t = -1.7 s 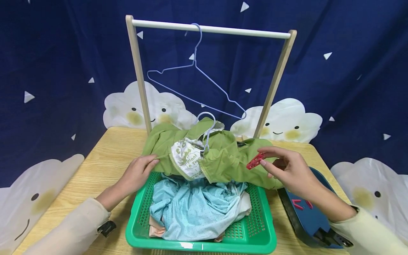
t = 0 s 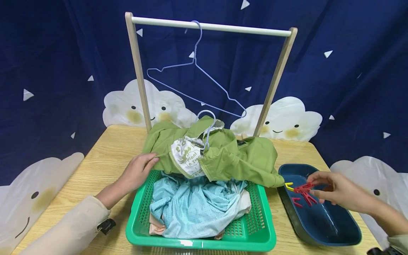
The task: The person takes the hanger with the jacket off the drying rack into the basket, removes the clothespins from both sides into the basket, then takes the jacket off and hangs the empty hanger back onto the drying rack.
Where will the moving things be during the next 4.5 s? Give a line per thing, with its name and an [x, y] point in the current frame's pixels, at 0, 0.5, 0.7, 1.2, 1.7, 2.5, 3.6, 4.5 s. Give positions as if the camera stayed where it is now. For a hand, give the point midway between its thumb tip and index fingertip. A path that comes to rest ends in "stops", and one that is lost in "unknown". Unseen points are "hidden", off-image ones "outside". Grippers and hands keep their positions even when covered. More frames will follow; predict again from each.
red clothespin: [304, 188] [305, 204] [307, 209] [309, 213] [310, 215] stops
green jacket with printed lining: [214, 154] [214, 154] [214, 154] [214, 154] [214, 154] [214, 154] [214, 155] [212, 146]
white wire hanger: [207, 146] [207, 146] [207, 146] [207, 146] [207, 146] [207, 146] [207, 146] [211, 130]
left hand: [160, 161] [161, 161] [161, 161] [161, 162] [162, 160] [162, 160] [168, 157] [168, 141]
right hand: [308, 185] [311, 205] [314, 210] [317, 214] [317, 215] [313, 216] [279, 181] [222, 141]

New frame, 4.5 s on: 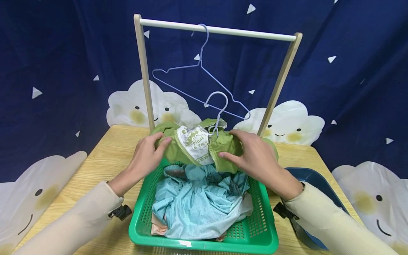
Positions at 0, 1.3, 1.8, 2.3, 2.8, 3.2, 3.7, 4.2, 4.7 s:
green jacket with printed lining: [215, 147] [221, 141] [221, 140] [222, 148] [224, 154] stops
white wire hanger: [215, 132] [204, 123] [198, 118] [200, 117] [206, 125] [208, 130] [210, 135] stops
left hand: [172, 142] [159, 132] [155, 131] [156, 131] [162, 134] [164, 137] stops
right hand: [226, 143] [276, 132] [284, 133] [264, 149] [236, 187] [232, 197] [232, 200] [226, 200] [227, 183]

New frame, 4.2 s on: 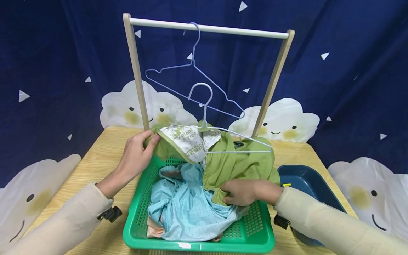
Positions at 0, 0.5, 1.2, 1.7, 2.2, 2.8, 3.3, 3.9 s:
white wire hanger: [205, 135] [204, 135] [209, 144] [207, 142] [218, 139] [249, 133] [252, 128] [248, 139]
left hand: [161, 140] [160, 140] [163, 142] [175, 134] [164, 137] [142, 130] [167, 138] [200, 186]
right hand: [222, 199] [222, 183] [240, 150] [242, 156] [255, 155] [284, 152] [284, 150] [284, 159]

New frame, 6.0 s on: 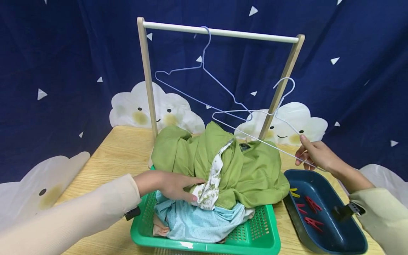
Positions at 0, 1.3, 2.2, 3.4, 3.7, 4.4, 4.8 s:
white wire hanger: [268, 126] [263, 99] [261, 82] [251, 86] [259, 87] stops
left hand: [204, 190] [201, 184] [201, 179] [199, 178] [198, 174] [194, 161] [187, 142]
right hand: [301, 148] [295, 121] [289, 106] [277, 107] [283, 109] [311, 116] [299, 134]

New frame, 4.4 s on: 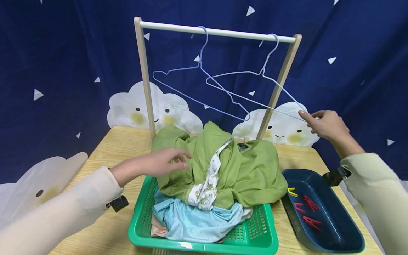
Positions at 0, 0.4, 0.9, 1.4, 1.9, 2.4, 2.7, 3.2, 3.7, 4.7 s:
left hand: [192, 161] [185, 142] [176, 132] [175, 130] [176, 135] [175, 136] [180, 131] [191, 153] [199, 198] [199, 205]
right hand: [308, 116] [296, 134] [273, 140] [254, 140] [242, 149] [246, 141] [245, 136] [224, 165] [210, 199] [208, 207]

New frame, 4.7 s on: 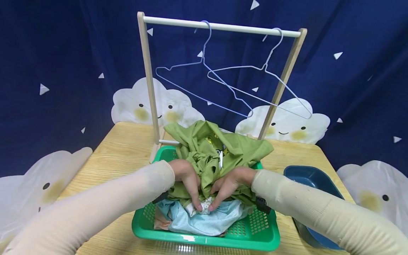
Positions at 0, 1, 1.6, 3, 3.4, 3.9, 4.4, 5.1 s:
green jacket with printed lining: [215, 161] [216, 162] [216, 161] [217, 166] [217, 165] [217, 169] [215, 172] [211, 174]
left hand: [201, 201] [202, 200] [206, 198] [202, 134] [200, 132] [203, 142] [200, 164] [207, 178]
right hand: [210, 203] [211, 201] [211, 204] [253, 145] [247, 151] [248, 145] [236, 171] [221, 184]

